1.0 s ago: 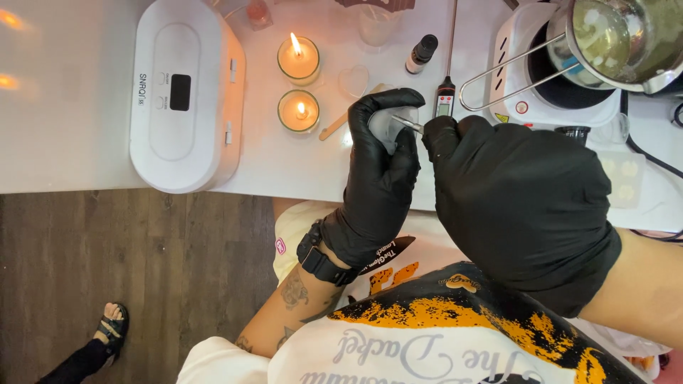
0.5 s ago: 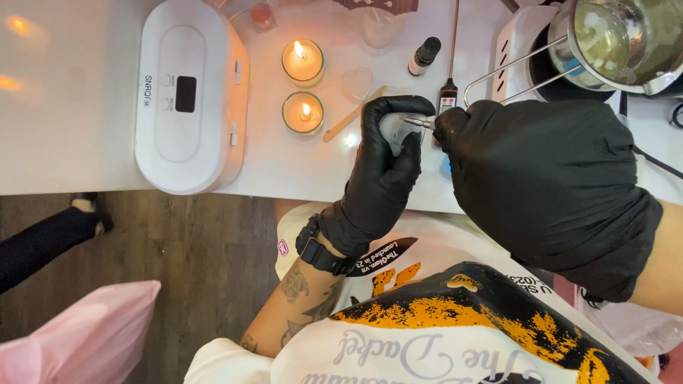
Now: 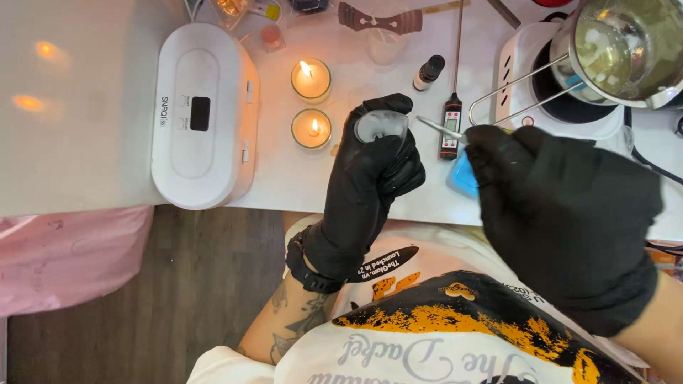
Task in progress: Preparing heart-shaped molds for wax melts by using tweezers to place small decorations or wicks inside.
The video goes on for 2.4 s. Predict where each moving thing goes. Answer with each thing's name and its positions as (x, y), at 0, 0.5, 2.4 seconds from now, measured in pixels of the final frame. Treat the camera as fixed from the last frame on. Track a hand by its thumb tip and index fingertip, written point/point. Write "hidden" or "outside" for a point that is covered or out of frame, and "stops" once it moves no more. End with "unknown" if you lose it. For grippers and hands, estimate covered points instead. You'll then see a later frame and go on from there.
translucent heart-shaped mold: (381, 126) (394, 128) (413, 171)
metal tweezers: (442, 129) (426, 121) hidden
left hand: (398, 138)/(409, 107) (417, 146)/(415, 109) (436, 190)/(442, 155)
right hand: (477, 159)/(476, 134) (483, 173)/(477, 109) unknown

